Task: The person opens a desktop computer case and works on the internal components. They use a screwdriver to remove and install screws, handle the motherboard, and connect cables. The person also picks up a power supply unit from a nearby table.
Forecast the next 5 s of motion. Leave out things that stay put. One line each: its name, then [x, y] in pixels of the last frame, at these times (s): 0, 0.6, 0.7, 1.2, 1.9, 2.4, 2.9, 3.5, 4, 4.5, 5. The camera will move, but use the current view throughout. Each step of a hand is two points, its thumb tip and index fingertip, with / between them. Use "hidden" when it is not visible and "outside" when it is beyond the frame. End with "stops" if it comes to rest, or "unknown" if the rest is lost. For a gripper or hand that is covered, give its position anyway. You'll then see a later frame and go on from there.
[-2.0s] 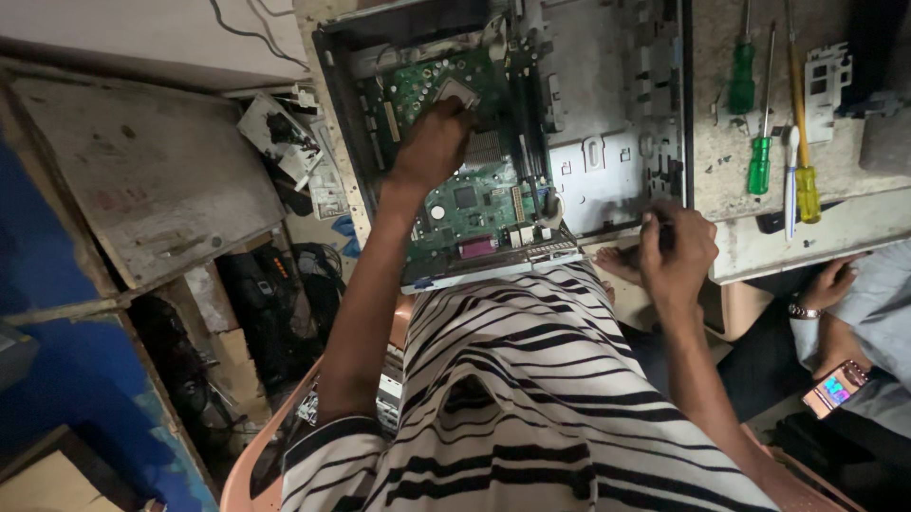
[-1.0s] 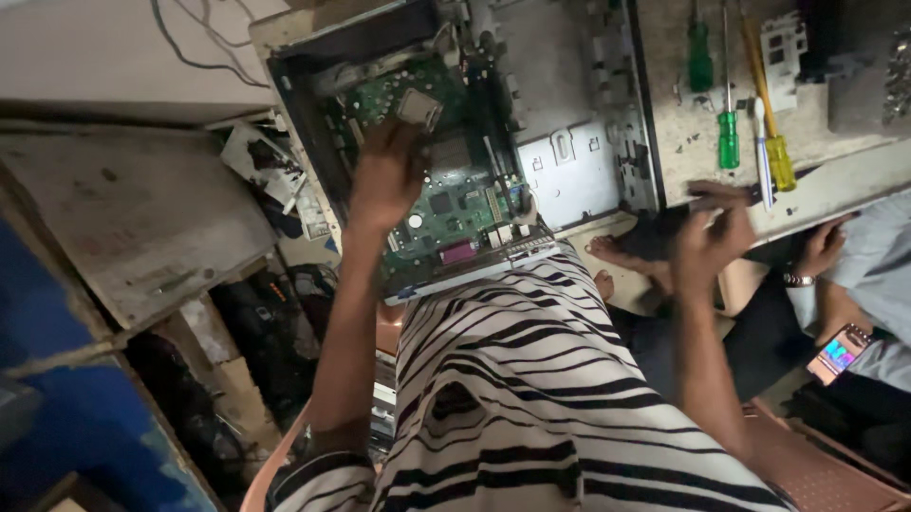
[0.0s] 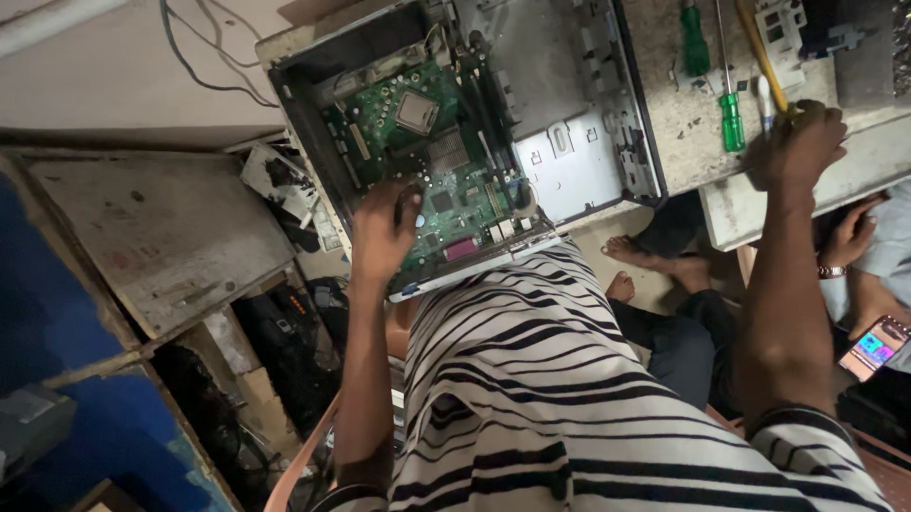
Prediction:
long yellow screwdriver: [766, 68] [811, 76] [808, 85] [710, 131] [673, 110] [745, 213] [568, 171] [574, 256] [561, 270] [587, 251] [621, 174]
small metal screw: hidden hidden hidden hidden hidden hidden hidden [400, 212] [389, 208] [412, 210] [421, 197]
left hand: [411, 199]/[412, 178] [408, 198]/[408, 177] [409, 198]/[409, 178] [407, 200]/[407, 183] [409, 195]/[410, 176] [482, 232]/[491, 218] [496, 230]/[497, 222] [396, 215]/[385, 207] [393, 222]/[381, 204] [410, 215]/[407, 203] [421, 205]/[412, 184]
right hand: [783, 115]/[795, 99] [815, 139]/[818, 120] [811, 148]/[814, 129] [698, 153]/[702, 154] [682, 135]/[693, 131] [686, 188]/[678, 178] [544, 237]/[542, 215] [706, 275]/[699, 238] [697, 283]/[683, 245] [733, 263]/[708, 225] [801, 130]/[796, 126]

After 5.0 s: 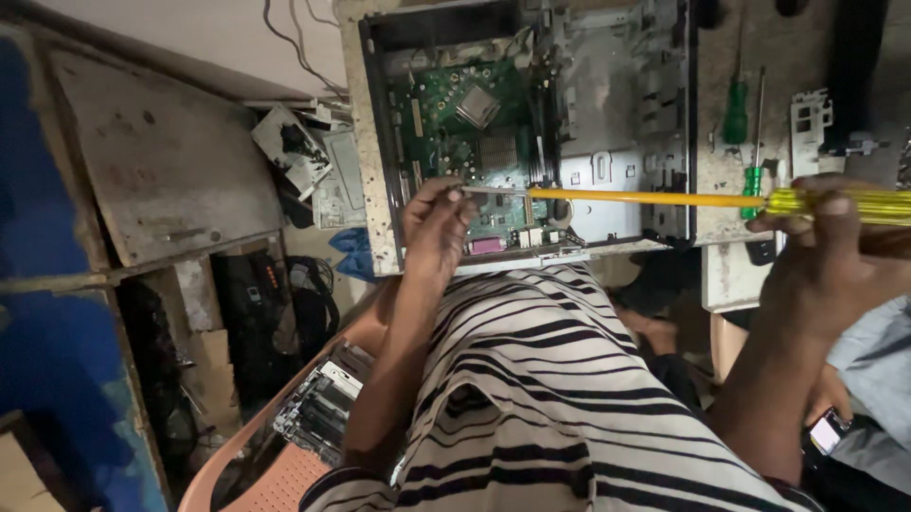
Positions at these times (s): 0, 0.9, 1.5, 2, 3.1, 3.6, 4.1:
long yellow screwdriver: [690, 199] [724, 131] [678, 118] [664, 87] [620, 142] [637, 115] [623, 108]
left hand: [459, 196]/[457, 174] [490, 159]/[507, 129] [494, 157]/[511, 130] [493, 156]/[514, 130] [500, 161]/[513, 144] [515, 157]/[522, 137] [510, 162]/[516, 149]
right hand: [833, 207]/[827, 204] [839, 148]/[833, 139] [738, 137]/[765, 80] [699, 107]/[783, 38] [658, 194]/[694, 163] [687, 147]/[707, 131] [664, 146]/[688, 108]

